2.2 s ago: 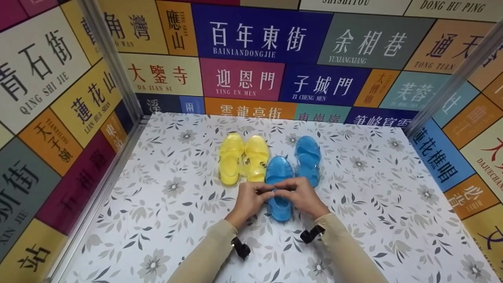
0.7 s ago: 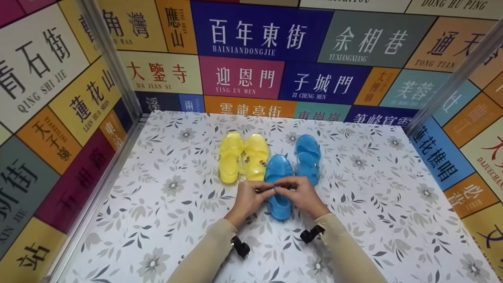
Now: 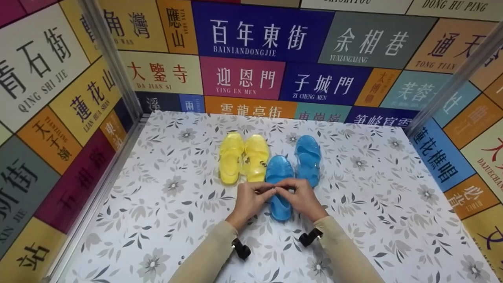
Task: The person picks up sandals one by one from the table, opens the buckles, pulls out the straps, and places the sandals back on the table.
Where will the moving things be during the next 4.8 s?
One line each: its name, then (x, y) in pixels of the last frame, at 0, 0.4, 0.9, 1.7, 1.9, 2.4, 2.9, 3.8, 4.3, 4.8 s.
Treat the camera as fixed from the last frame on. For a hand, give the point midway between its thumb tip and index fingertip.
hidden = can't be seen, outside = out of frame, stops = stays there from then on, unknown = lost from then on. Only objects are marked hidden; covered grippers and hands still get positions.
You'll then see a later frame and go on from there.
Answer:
blue jelly sandal: (280, 186) (280, 187) (280, 187) (280, 187) (280, 188) (279, 188) (280, 187) (281, 186) (282, 178) (284, 174)
left hand: (280, 183) (277, 183) (281, 183) (277, 183) (277, 183) (275, 191) (279, 199) (280, 194) (282, 186) (285, 186)
right hand: (280, 184) (282, 183) (280, 184) (284, 178) (283, 180) (290, 185) (291, 201) (288, 198) (292, 189) (294, 186)

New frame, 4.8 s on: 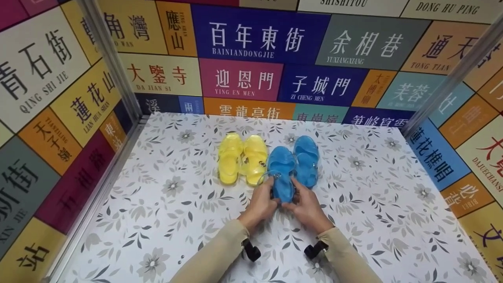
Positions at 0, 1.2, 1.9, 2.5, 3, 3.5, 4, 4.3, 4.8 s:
blue jelly sandal: (282, 174) (281, 164) (281, 160) stops
left hand: (283, 186) (281, 176) (280, 171) (281, 171) (296, 184) (305, 186) (306, 180) (306, 176) (304, 175)
right hand: (292, 186) (295, 176) (294, 173) (293, 174) (301, 185) (321, 184) (317, 178) (317, 177) (317, 174)

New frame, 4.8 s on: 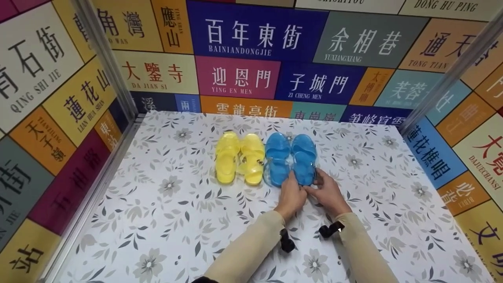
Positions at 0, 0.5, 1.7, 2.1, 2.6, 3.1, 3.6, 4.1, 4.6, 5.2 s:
blue jelly sandal: (303, 160) (304, 160) (304, 176) (303, 181) (303, 184) stops
left hand: (301, 174) (301, 173) (304, 193) (303, 198) (304, 202) (295, 190) (323, 189) (318, 192) stops
right hand: (314, 173) (316, 173) (319, 192) (317, 198) (318, 201) (320, 197) (321, 197) (322, 196) (321, 195) (319, 193)

